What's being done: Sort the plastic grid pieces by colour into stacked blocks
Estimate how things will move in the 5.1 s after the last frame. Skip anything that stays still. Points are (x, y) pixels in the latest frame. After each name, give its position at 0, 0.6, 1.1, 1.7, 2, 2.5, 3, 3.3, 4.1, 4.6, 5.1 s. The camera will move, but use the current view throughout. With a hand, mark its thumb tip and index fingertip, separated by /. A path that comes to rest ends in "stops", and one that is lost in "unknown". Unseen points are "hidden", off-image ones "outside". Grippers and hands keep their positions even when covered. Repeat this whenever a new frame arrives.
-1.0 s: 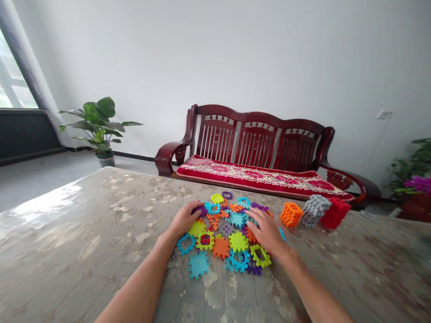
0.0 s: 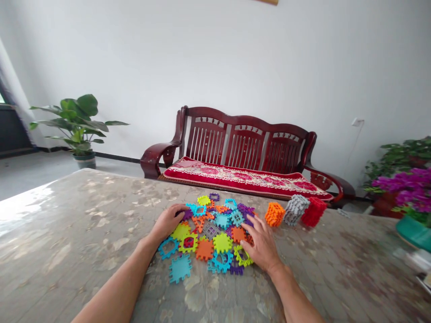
solid orange square tile: (238, 234) (238, 234) (238, 234) (238, 234) (236, 232) (253, 221) (252, 224) (253, 225) (250, 224) (248, 226) (245, 228)
right hand: (243, 241)/(241, 226) (253, 233)/(249, 228) (257, 238)/(257, 245) (241, 239)/(239, 227) (240, 239)/(237, 225) (260, 220)/(258, 217) (254, 229)/(257, 216) (257, 233)/(256, 216) (251, 232)/(253, 220) (235, 237)/(235, 227) (203, 264)/(203, 236)

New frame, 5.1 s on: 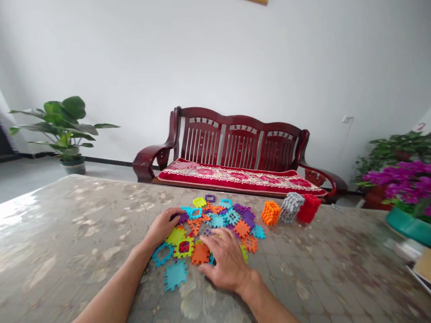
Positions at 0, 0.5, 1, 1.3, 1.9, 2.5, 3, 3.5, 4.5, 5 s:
solid orange square tile: (242, 229) hidden hidden hidden (264, 222) (274, 234) (272, 232) (276, 233) stops
solid orange square tile: (201, 254) (215, 235) (243, 228) (242, 228) (264, 220) (273, 232) (271, 230) (276, 231) stops
light blue square tile: (258, 232) (258, 232) (258, 232) (258, 232) (258, 232) (258, 232) (258, 232) (258, 232) (248, 233) (248, 232)
right hand: (199, 268)/(199, 239) (220, 243)/(220, 219) (243, 233)/(247, 214) (243, 234)/(245, 216) (262, 225)/(271, 214) (273, 236)/(279, 228) (271, 234)/(277, 227) (274, 234)/(275, 225) (260, 247)/(248, 236) (244, 250)/(242, 246)

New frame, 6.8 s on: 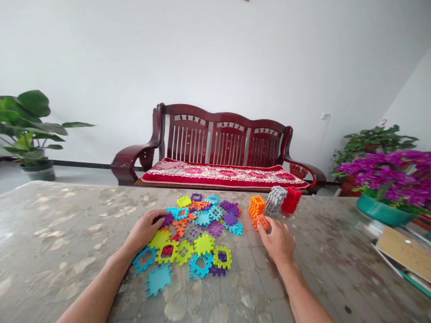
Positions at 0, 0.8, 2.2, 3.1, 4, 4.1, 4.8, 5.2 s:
right hand: (262, 226)/(265, 219) (260, 230)/(265, 217) (260, 228)/(265, 216) (250, 226)/(249, 215) (243, 217)/(235, 207) (243, 218)/(235, 208) (239, 219)/(235, 210) (240, 220)/(234, 212)

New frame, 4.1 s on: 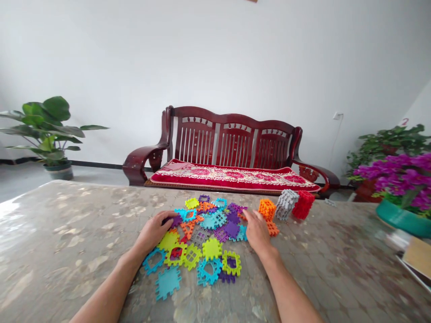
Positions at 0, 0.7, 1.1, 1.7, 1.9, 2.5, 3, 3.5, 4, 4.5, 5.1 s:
orange tile with cut-out: (242, 216) (243, 218) (243, 219) (244, 227) (245, 225) (245, 224) (244, 219) (234, 224) (236, 222) (238, 217) (272, 226)
right hand: (252, 222)/(243, 211) (248, 222)/(243, 214) (249, 223)/(242, 215) (249, 222)/(243, 213) (249, 226)/(245, 215) (247, 228)/(249, 217) (243, 222)/(249, 204) (234, 231)/(240, 213) (236, 226)/(240, 212) (239, 222)/(243, 208) (272, 227)/(280, 215)

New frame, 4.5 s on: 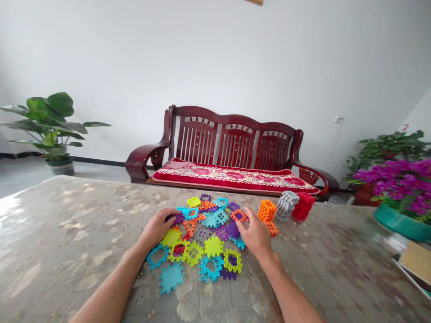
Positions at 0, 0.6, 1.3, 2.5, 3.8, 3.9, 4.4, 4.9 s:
orange tile with cut-out: (239, 216) (272, 226) stops
left hand: (175, 218)/(181, 215) (175, 218)/(181, 215) (175, 218)/(181, 215) (174, 217)/(180, 215) (164, 215)/(174, 210) (163, 216)/(172, 210) (156, 217)/(167, 209) (161, 217)/(169, 212)
right hand: (240, 221)/(244, 208) (272, 227)/(280, 216) (269, 231)/(281, 218) (249, 230)/(247, 223) (186, 235)/(181, 237) (183, 234)/(180, 236) (179, 231)/(170, 231) (183, 228)/(177, 229)

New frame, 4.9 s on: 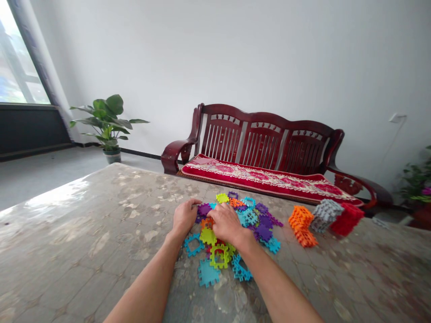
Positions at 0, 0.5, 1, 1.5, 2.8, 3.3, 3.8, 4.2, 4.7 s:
orange four-window tile: (207, 223) (252, 218) (263, 222) (264, 230) (264, 225) (291, 205) (305, 208) stops
right hand: (215, 221)/(209, 221) (260, 220)/(253, 217) (263, 228)/(262, 217) (276, 226)/(273, 219) (268, 234)/(266, 223) (292, 214)/(297, 207) (307, 212)/(314, 205) (285, 214)/(283, 208) (239, 205)/(238, 199)

